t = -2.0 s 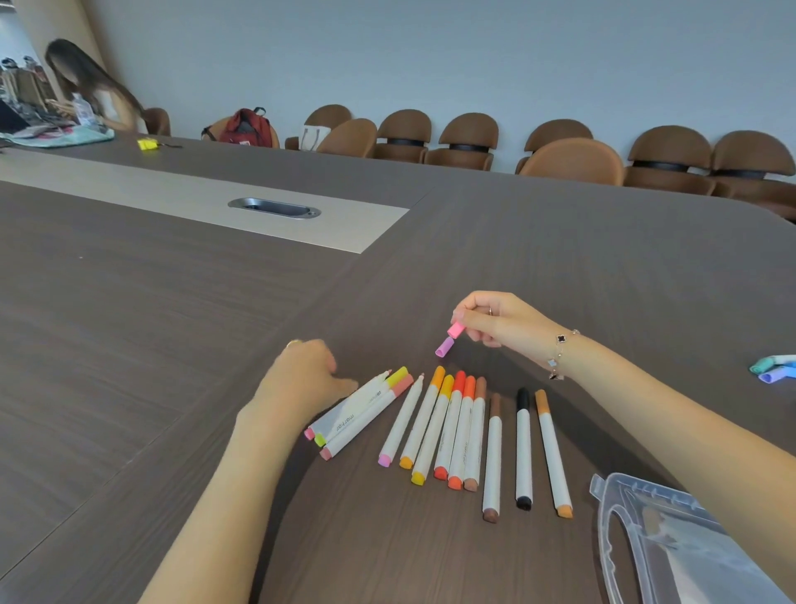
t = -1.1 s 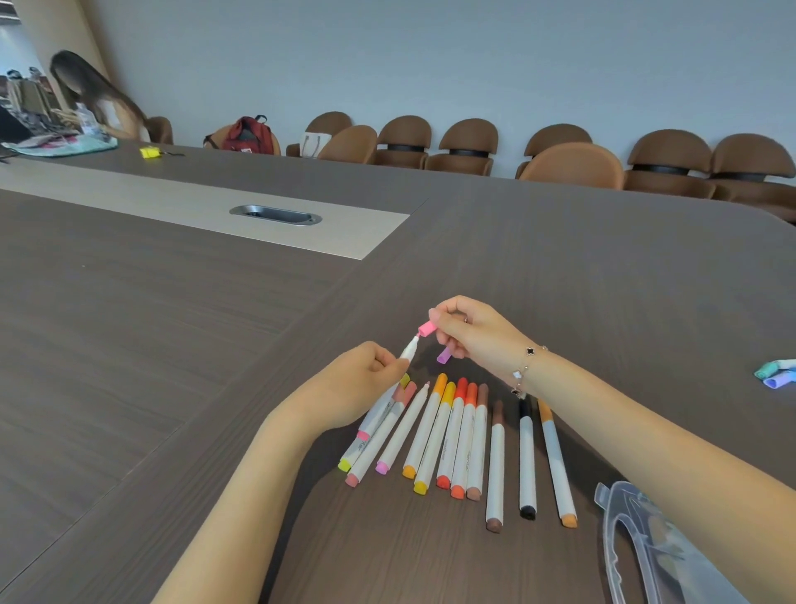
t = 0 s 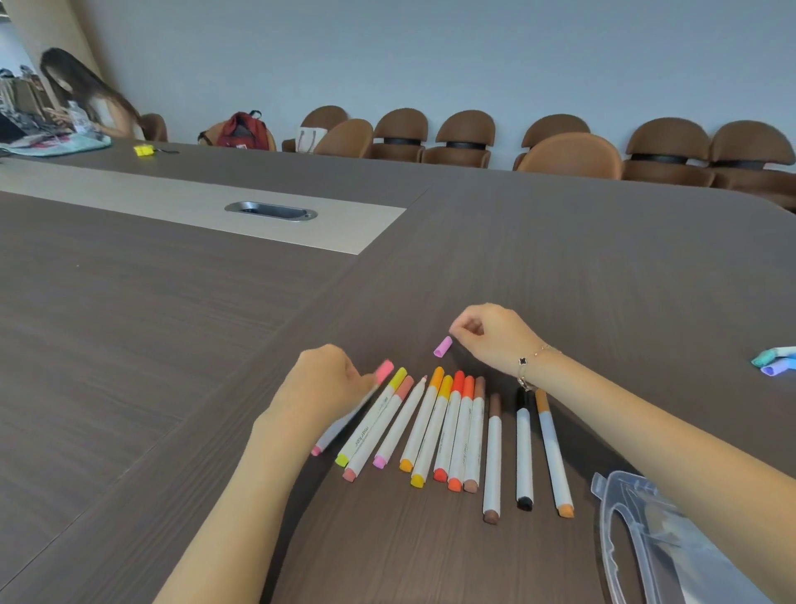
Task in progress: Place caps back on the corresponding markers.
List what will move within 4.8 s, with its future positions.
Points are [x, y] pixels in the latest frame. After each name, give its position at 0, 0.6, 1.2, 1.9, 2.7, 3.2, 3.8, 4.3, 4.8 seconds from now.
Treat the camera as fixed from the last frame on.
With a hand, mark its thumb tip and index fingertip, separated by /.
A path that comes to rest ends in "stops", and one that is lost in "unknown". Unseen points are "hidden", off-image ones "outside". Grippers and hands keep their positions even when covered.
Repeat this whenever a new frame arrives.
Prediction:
white marker with pink end: [347, 413] hidden hidden [346, 436] hidden hidden hidden hidden hidden
white marker with orchid end: [399, 423] [413, 413] [416, 391] [388, 399] [386, 432] hidden hidden hidden hidden
orchid marker cap: [443, 346] [448, 329] [439, 336] [420, 350] [414, 379] [414, 379] hidden hidden hidden
left hand: [376, 369]/[356, 392] [419, 401]/[405, 416] [426, 371]/[418, 394] [411, 370]/[399, 390] [441, 362]/[409, 386] outside outside outside outside
right hand: [455, 325]/[450, 329] [440, 339]/[443, 325] [430, 334]/[427, 327] [416, 331]/[419, 344] outside outside outside outside [790, 365]/[760, 353]

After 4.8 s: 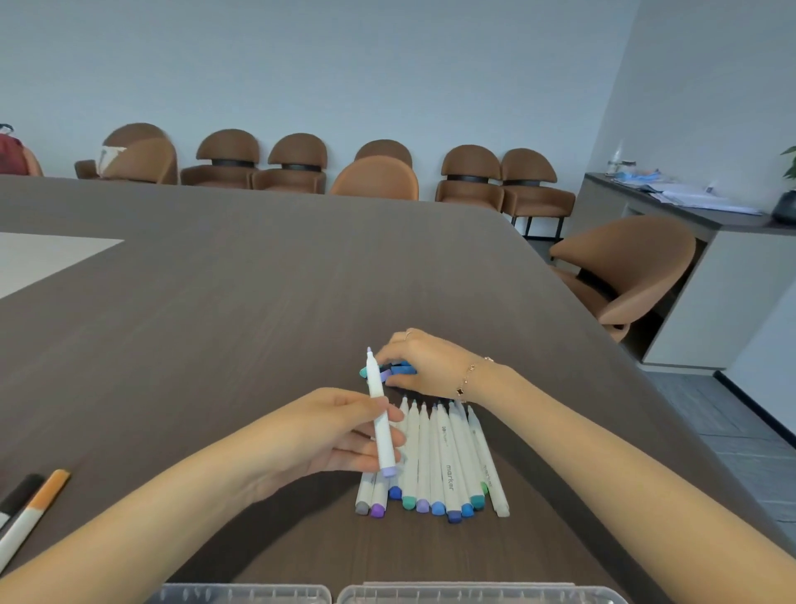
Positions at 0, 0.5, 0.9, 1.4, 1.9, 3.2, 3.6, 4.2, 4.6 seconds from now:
white marker with periwinkle end: [381, 413] [381, 406] [374, 405] [408, 426] [428, 429] [442, 408] [450, 428] [466, 428] [467, 407]
lavender marker cap: [387, 374] [391, 380] [395, 380] [501, 385] [490, 384] [473, 398] [470, 352] [466, 365] [453, 343]
left hand: [389, 403]/[406, 424] [390, 397]/[407, 416] [383, 396]/[399, 415] [431, 421]/[435, 431] [449, 426]/[457, 437] [459, 407]/[463, 415] [468, 424]/[473, 429] [476, 421]/[485, 435] [479, 399]/[490, 408]
right hand: [384, 376]/[371, 366] [392, 372]/[389, 367] [400, 374]/[398, 370] [503, 385]/[505, 384] [489, 372]/[475, 379] [470, 381]/[460, 378] [476, 340]/[466, 336] [465, 353]/[453, 356] [450, 375]/[437, 323]

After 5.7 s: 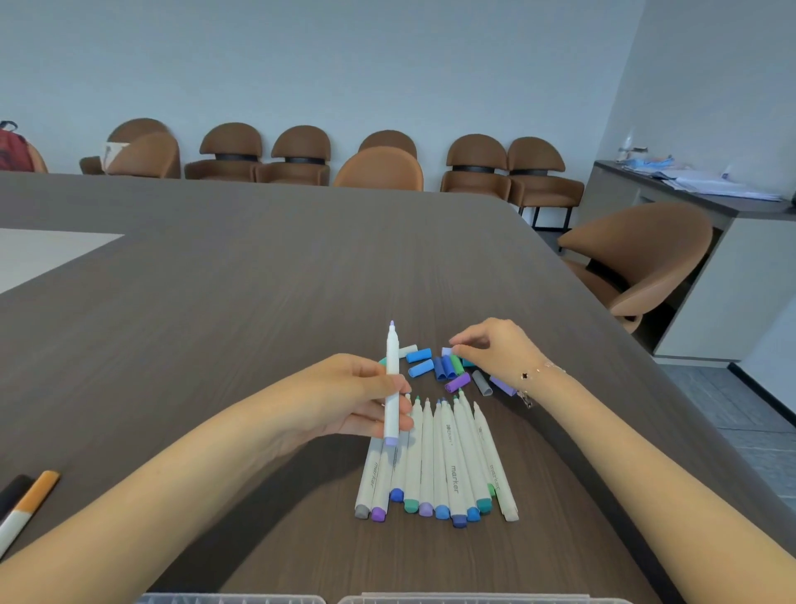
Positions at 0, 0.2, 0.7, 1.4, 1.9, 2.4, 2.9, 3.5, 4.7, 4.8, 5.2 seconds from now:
white marker with periwinkle end: [392, 385] [393, 382] [427, 411] [437, 422] [449, 421] [581, 472] [564, 478] stops
periwinkle marker cap: [448, 351] [442, 350] [466, 338] [450, 353] [440, 345] [561, 406] [557, 408] hidden hidden hidden hidden
all-white marker: [495, 462] [495, 462] [495, 462] [495, 462] [495, 462] [504, 498] [466, 512] [409, 413] [458, 458] [458, 460] [462, 470]
white marker cap: [408, 350] [408, 350] [408, 350] [408, 350] [408, 350] [408, 350] [408, 350] [474, 327] [507, 381] [504, 382] [494, 393]
left hand: [407, 383]/[413, 395] [409, 380]/[416, 392] [446, 405]/[453, 418] [453, 411]/[462, 424] [457, 407]/[471, 416] [521, 449]/[498, 453] [486, 445]/[472, 435] [430, 383]/[415, 403] [477, 421]/[474, 434] [476, 421]/[474, 435] [480, 432]/[476, 447]
right hand: [454, 343]/[448, 340] [442, 345]/[437, 345] [476, 332]/[460, 335] [448, 331]/[432, 341] [423, 363]/[414, 326] [529, 410]/[541, 399] [460, 338]/[449, 336] [473, 318]/[451, 322] [505, 361]/[486, 362] [504, 363]/[483, 362] [487, 371]/[477, 369]

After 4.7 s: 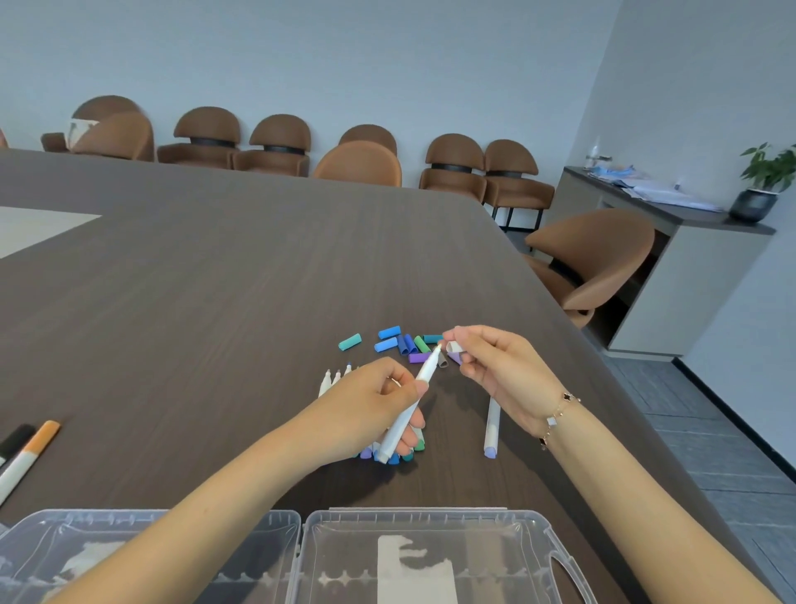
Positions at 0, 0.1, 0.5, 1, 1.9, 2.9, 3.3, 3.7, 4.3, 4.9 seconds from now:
all-white marker: [409, 403] [410, 405] [413, 415] [446, 395] [476, 426] stops
white marker cap: [454, 347] [452, 349] [443, 357] [447, 335] [465, 375] stops
white marker with green end: [418, 442] [418, 442] [418, 442] [418, 442] [420, 373] [410, 403] [415, 417] [436, 410] [469, 416] [460, 425]
green marker cap: [422, 344] [422, 344] [422, 344] [422, 344] [419, 340] [449, 346] [441, 360] [438, 347] [468, 360] [447, 381]
white marker with teal end: [408, 455] [408, 455] [408, 455] [408, 455] [408, 455] [408, 455] [408, 455] [408, 455] [408, 455] [372, 401]
left hand: [427, 377]/[424, 388] [427, 377]/[425, 388] [429, 387]/[426, 399] [456, 369]/[468, 381] [417, 384]/[408, 393] [422, 391]/[417, 404] [430, 399]/[424, 408] [445, 396]/[458, 405] [428, 416]/[410, 394] [401, 406]/[388, 408]
right hand: [455, 333]/[439, 334] [453, 334]/[437, 334] [439, 340]/[431, 339] [434, 337]/[430, 316] [425, 337]/[425, 341] [449, 331]/[431, 335] [436, 342]/[415, 342] [413, 356]/[412, 334] [444, 352]/[451, 339] [456, 313]/[443, 312]

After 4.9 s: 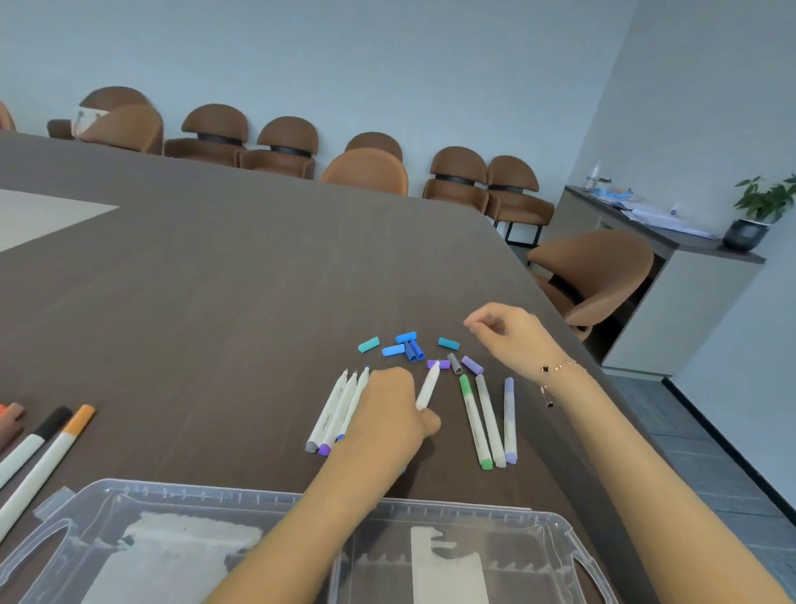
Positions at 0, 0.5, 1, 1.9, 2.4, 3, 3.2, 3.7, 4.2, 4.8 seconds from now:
white marker with teal end: [422, 399] [359, 355] [406, 384] [430, 399] [429, 382] [447, 376] [461, 400] [464, 417] stops
turquoise marker cap: [368, 344] [375, 341] [434, 316] [449, 333] [431, 328] [453, 324] [473, 352] [462, 378] stops
white marker with blue end: hidden [406, 445] [406, 445] [406, 445] [406, 445] [406, 445] [406, 445] [415, 398] [393, 372] [416, 400]
bright blue marker cap: [405, 336] [405, 336] [405, 336] [405, 336] [405, 336] [405, 336] [405, 336] [405, 336] [419, 338] [440, 341]
left hand: [423, 408]/[412, 410] [368, 358]/[359, 375] [411, 388]/[417, 402] [437, 406]/[433, 415] [435, 385]/[438, 393] [438, 370]/[448, 385] [420, 401]/[404, 411] [415, 387]/[398, 405] [401, 367]/[406, 372] [426, 397]/[427, 400]
right hand: [475, 322]/[462, 321] [369, 346]/[364, 344] [435, 317]/[425, 307] [448, 325]/[443, 321] [420, 344]/[422, 318] [439, 329]/[444, 317] [453, 355]/[468, 343] [469, 349]/[470, 349] [406, 335]/[394, 326] [445, 331]/[432, 328]

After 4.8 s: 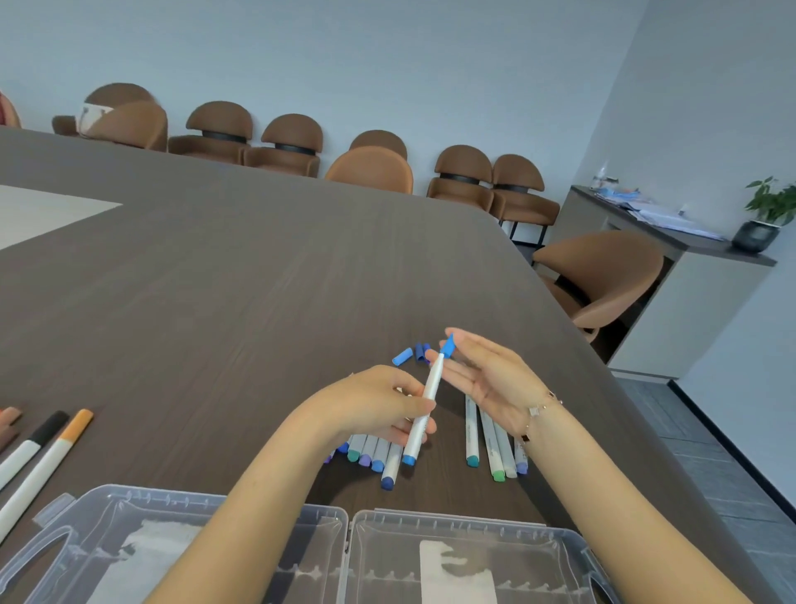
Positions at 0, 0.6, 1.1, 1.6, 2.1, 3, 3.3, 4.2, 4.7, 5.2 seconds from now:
white marker with blue end: [425, 408] [429, 399] [450, 397] [451, 423] stops
bright blue marker cap: [449, 346] [429, 341] [458, 346] [453, 383] stops
white marker with navy end: [392, 465] [392, 465] [392, 465] [411, 434] [395, 387] [416, 395] [410, 390] [438, 418] stops
navy marker cap: [420, 353] [420, 353] [420, 353] [420, 353] [410, 345] [440, 339] [427, 335] [443, 378] stops
white marker with light blue end: [381, 455] [381, 455] [381, 455] [381, 455] [381, 455] [381, 455] [381, 455] [400, 409] [367, 371] [397, 382]
light blue marker cap: [402, 356] [402, 356] [402, 356] [402, 356] [402, 356] [402, 356] [402, 356] [402, 356] [398, 347] [448, 339]
left hand: [434, 404]/[435, 407] [441, 396]/[444, 403] [426, 368]/[408, 394] [419, 418]/[398, 427] [402, 370]/[398, 394] [425, 389]/[426, 393] [421, 378]/[423, 384] [407, 412]/[385, 425] [374, 372]/[352, 388] [403, 376]/[397, 379]
right hand: [454, 336]/[440, 332] [426, 355]/[415, 328] [437, 361]/[445, 337] [456, 353]/[457, 351] [415, 343]/[426, 357] [441, 328]/[432, 317] [422, 335]/[414, 320] [452, 347]/[451, 335] [384, 356]/[390, 342] [456, 340]/[447, 329]

